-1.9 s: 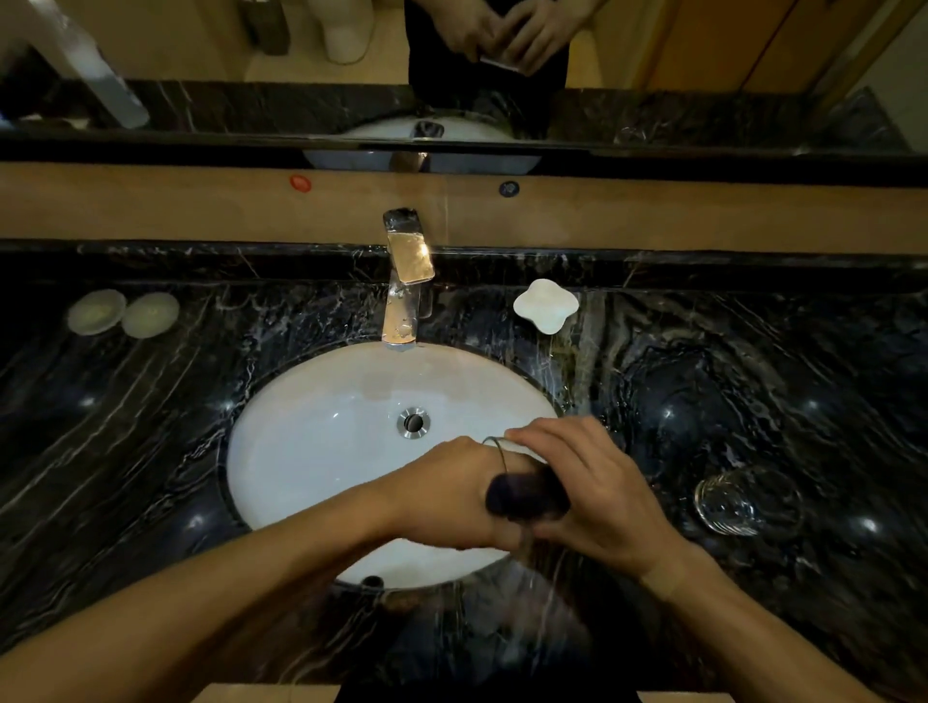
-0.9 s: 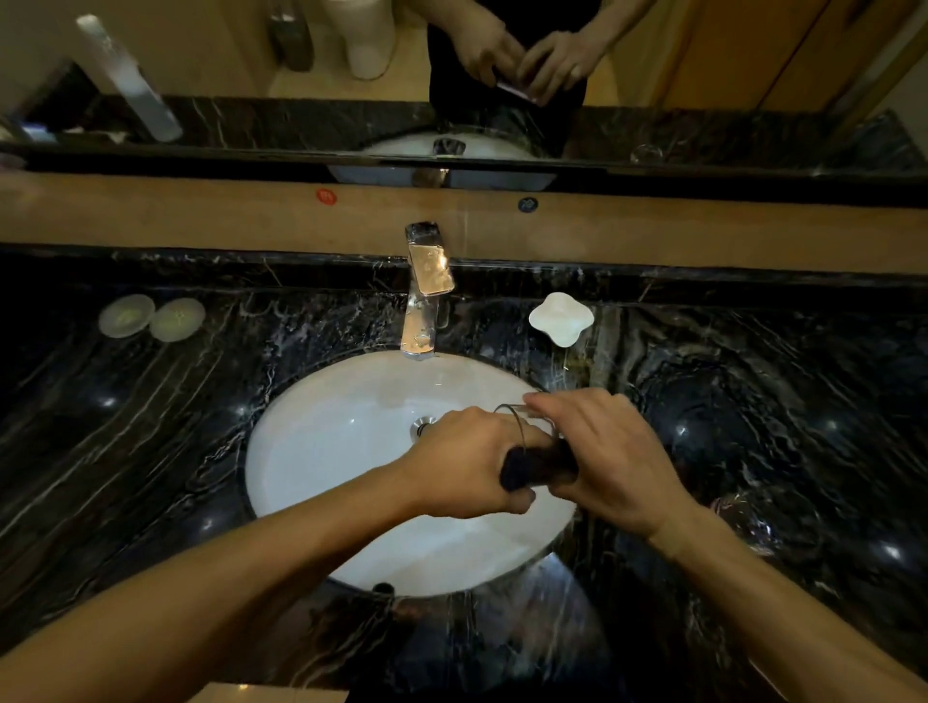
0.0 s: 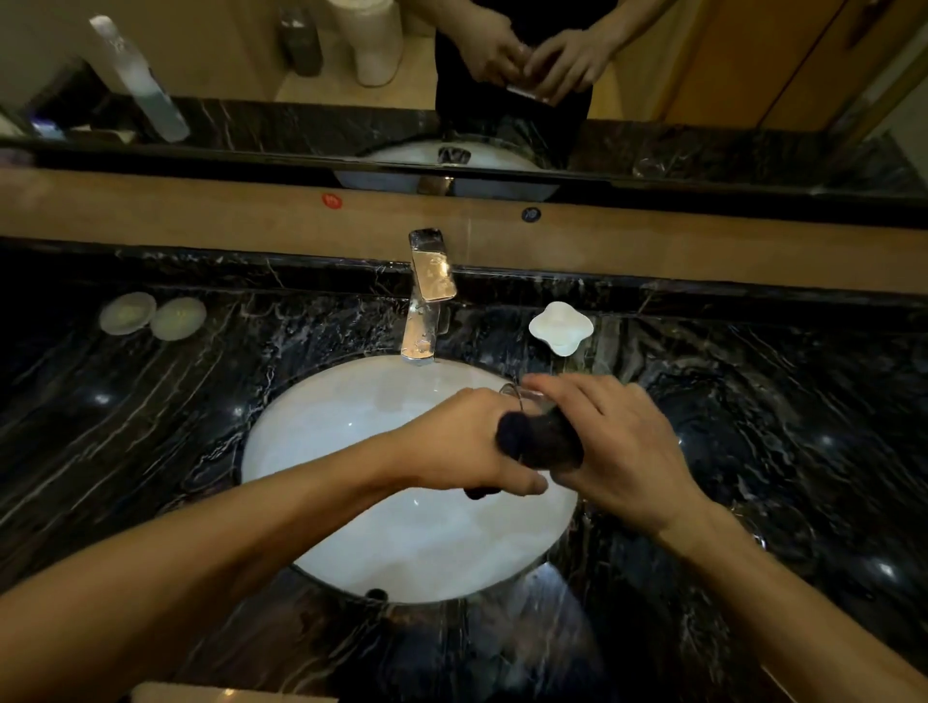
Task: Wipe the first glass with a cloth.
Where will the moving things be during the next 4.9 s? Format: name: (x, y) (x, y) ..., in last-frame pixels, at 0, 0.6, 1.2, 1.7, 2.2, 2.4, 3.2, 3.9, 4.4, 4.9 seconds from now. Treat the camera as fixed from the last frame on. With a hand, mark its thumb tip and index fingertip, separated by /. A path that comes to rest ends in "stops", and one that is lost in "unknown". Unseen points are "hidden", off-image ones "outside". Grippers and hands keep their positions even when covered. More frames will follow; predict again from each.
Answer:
clear drinking glass: (548, 428) (578, 479) (559, 448) (569, 425) (568, 490) (548, 466) (569, 442) (568, 455) (570, 475) (577, 435)
dark navy cloth: (531, 439) (542, 473) (530, 443) (545, 432) (538, 537) (538, 505) (562, 460) (561, 471) (560, 501) (533, 451)
left hand: (543, 481)/(541, 447) (506, 500)/(509, 477) (547, 487)/(538, 461) (544, 474)/(538, 445) (512, 528)/(545, 509) (523, 501)/(543, 478) (565, 491)/(549, 468) (564, 504)/(545, 482) (560, 514)/(564, 488) (566, 455)/(572, 442)
right hand: (551, 460)/(528, 380) (593, 543)/(529, 466) (541, 496)/(527, 396) (558, 469)/(539, 371) (561, 543)/(520, 447) (535, 491)/(532, 418) (565, 457)/(575, 399) (563, 472)/(570, 409) (563, 510)/(540, 422) (559, 449)/(580, 390)

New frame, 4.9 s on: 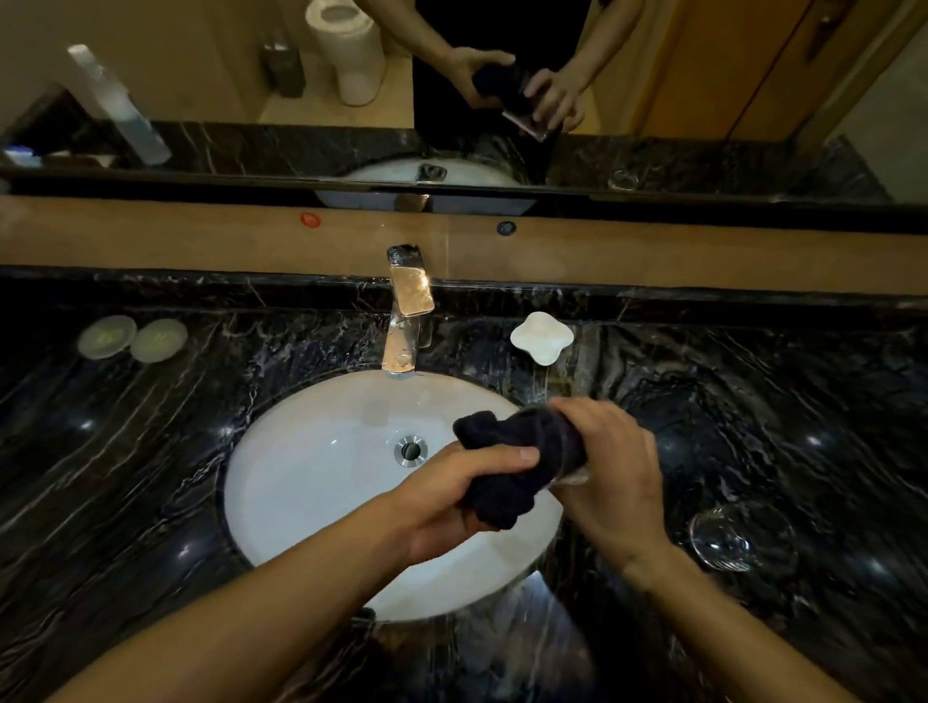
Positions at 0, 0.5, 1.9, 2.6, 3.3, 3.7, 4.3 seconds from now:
left hand: (542, 463)/(548, 451) (499, 473)/(523, 423) (495, 444)/(509, 410) (496, 442)/(497, 404) (505, 444)/(499, 403) (511, 450)/(497, 398) (507, 442)/(495, 395)
right hand: (539, 458)/(556, 399) (529, 505)/(540, 412) (531, 436)/(526, 404) (556, 411)/(535, 413) (537, 413)/(538, 412) (535, 414)/(546, 400) (557, 414)/(550, 408)

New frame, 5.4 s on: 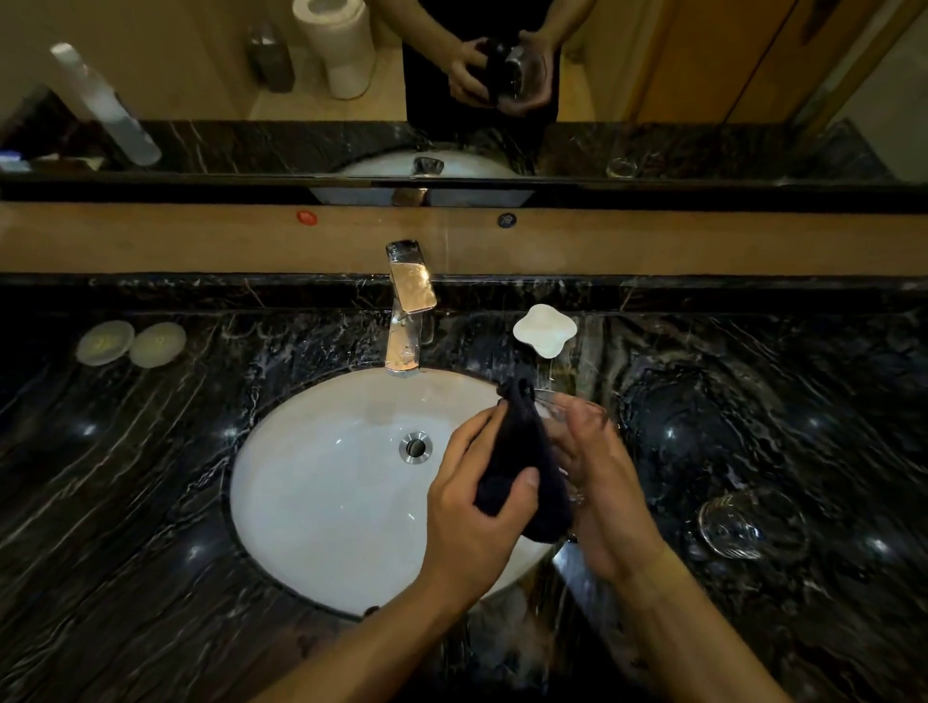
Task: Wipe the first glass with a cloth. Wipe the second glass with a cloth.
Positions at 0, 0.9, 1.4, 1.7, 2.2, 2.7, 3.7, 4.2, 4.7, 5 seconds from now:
clear drinking glass: (560, 442) (563, 448) (612, 410) (658, 418) (658, 432) stops
clear drinking glass: (751, 525) (751, 525) (751, 525) (751, 525) (751, 525) (751, 525) (778, 552) (781, 526) (802, 570) (794, 523)
dark navy cloth: (523, 467) (521, 456) (518, 528) (527, 528) (551, 533) (576, 554) (803, 595) (813, 594) (802, 642) (803, 581)
left hand: (526, 465)/(505, 404) (523, 450)/(517, 408) (511, 518)/(531, 503) (525, 533)/(535, 494) (547, 552)/(557, 508) (577, 570)/(585, 523) (824, 627)/(817, 564) (840, 633)/(828, 564) (824, 635)/(832, 602) (815, 602)/(827, 560)
right hand: (561, 407)/(540, 403) (586, 404)/(542, 410) (587, 403)/(638, 363) (623, 418)/(677, 384) (625, 431)/(684, 396) (715, 528)/(841, 504) (763, 601)/(794, 506) (800, 557)/(769, 472) (843, 649)/(768, 537) (860, 569)/(764, 477)

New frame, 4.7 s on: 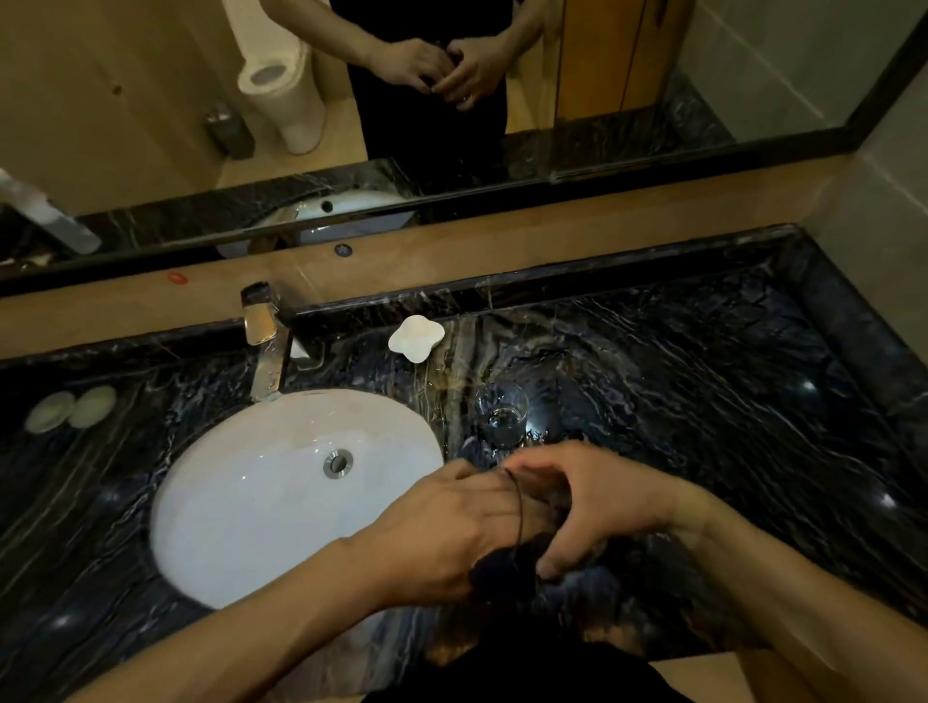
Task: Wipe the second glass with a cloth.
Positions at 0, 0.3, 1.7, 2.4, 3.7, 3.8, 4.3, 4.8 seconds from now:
clear drinking glass: (542, 510) (532, 471) (517, 467) (505, 461) (517, 448) (516, 459) (516, 434) (519, 445)
dark navy cloth: (510, 568) (507, 516) (500, 525) (505, 516) (488, 452) (504, 480) (474, 440) (487, 444)
left hand: (525, 559)/(547, 532) (516, 533)/(528, 496) (498, 499)/(526, 475) (499, 503)/(521, 469) (524, 464)/(523, 461) (540, 498)/(540, 463) (504, 432)/(510, 431) (514, 454)/(508, 453)
right hand: (542, 569)/(493, 485) (536, 498)/(503, 435) (499, 405)/(497, 459) (508, 396)/(490, 444) (534, 407)/(513, 419) (521, 404)/(501, 438) (514, 415)/(503, 398) (518, 404)/(492, 406)

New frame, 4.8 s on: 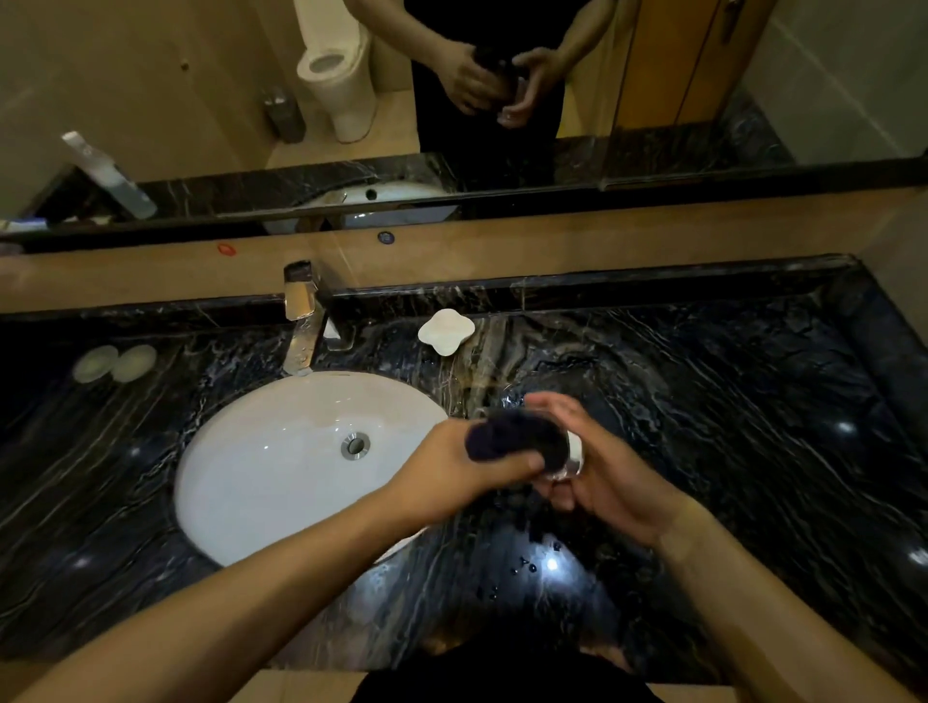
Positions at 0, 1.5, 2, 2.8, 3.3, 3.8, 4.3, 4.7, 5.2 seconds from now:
clear drinking glass: (542, 446) (553, 464) (544, 413) (536, 431) (541, 440) (550, 437) (552, 438) (556, 441) (546, 436)
dark navy cloth: (512, 441) (437, 415) (512, 446) (514, 440) (510, 443) (531, 453) (528, 447) stops
left hand: (538, 454)/(532, 452) (459, 439)/(456, 412) (542, 464)/(490, 383) (526, 457)/(518, 394) (525, 458)/(515, 395) (545, 465)/(536, 397) (541, 469)/(537, 404) (540, 467)/(536, 400) (534, 458)/(524, 396)
right hand: (548, 404)/(519, 404) (567, 489)/(518, 446) (510, 416)/(544, 383) (541, 405)/(509, 405) (581, 391)/(535, 408) (581, 377)/(539, 394) (588, 380)/(537, 399) (575, 385)/(518, 410) (574, 380)/(510, 403)

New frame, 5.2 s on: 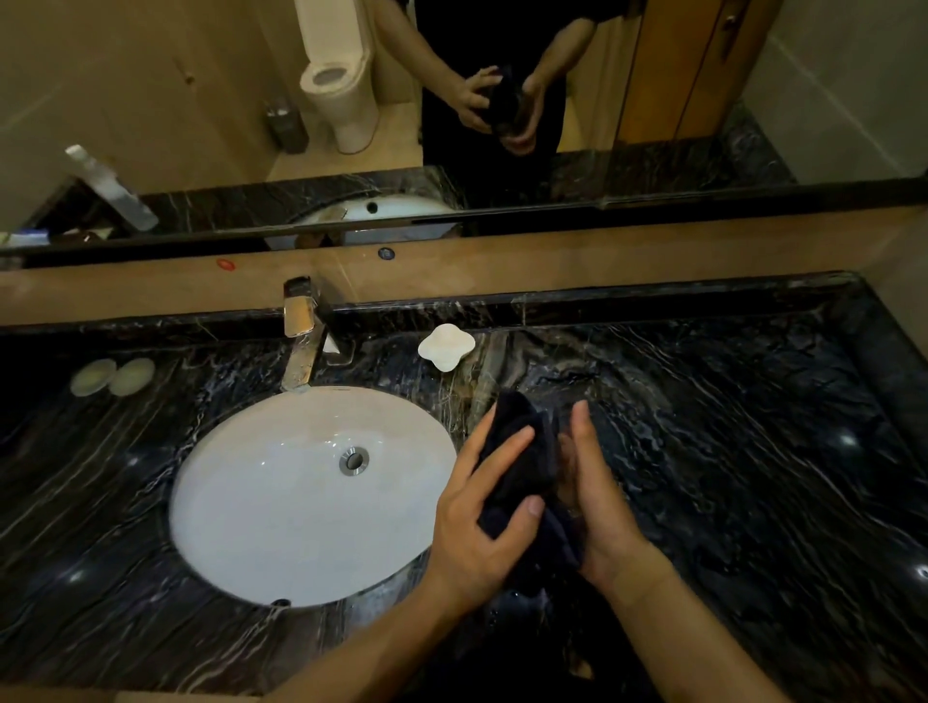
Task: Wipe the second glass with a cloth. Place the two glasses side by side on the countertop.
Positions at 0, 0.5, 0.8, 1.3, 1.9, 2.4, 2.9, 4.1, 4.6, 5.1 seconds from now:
clear drinking glass: (548, 461) (552, 461) (554, 459) (545, 456) (549, 459) (549, 462) (542, 459) (605, 466) (609, 474) (631, 504)
dark navy cloth: (525, 478) (529, 474) (528, 476) (524, 481) (526, 487) (523, 488) (519, 486) (395, 353) (401, 363) (401, 363)
left hand: (535, 485)/(525, 421) (543, 486)/(538, 424) (542, 484)/(537, 419) (536, 493)/(531, 430) (533, 486)/(528, 428) (531, 491)/(528, 429) (519, 500)/(526, 438) (408, 356)/(387, 335) (499, 446)/(481, 383) (543, 463)/(509, 410)
right hand: (576, 404)/(511, 425) (558, 408)/(518, 430) (586, 411)/(527, 432) (554, 422)/(516, 444) (571, 411)/(507, 434) (573, 405)/(509, 433) (560, 426)/(503, 446) (570, 494)/(605, 439) (575, 505)/(612, 448) (591, 531)/(632, 470)

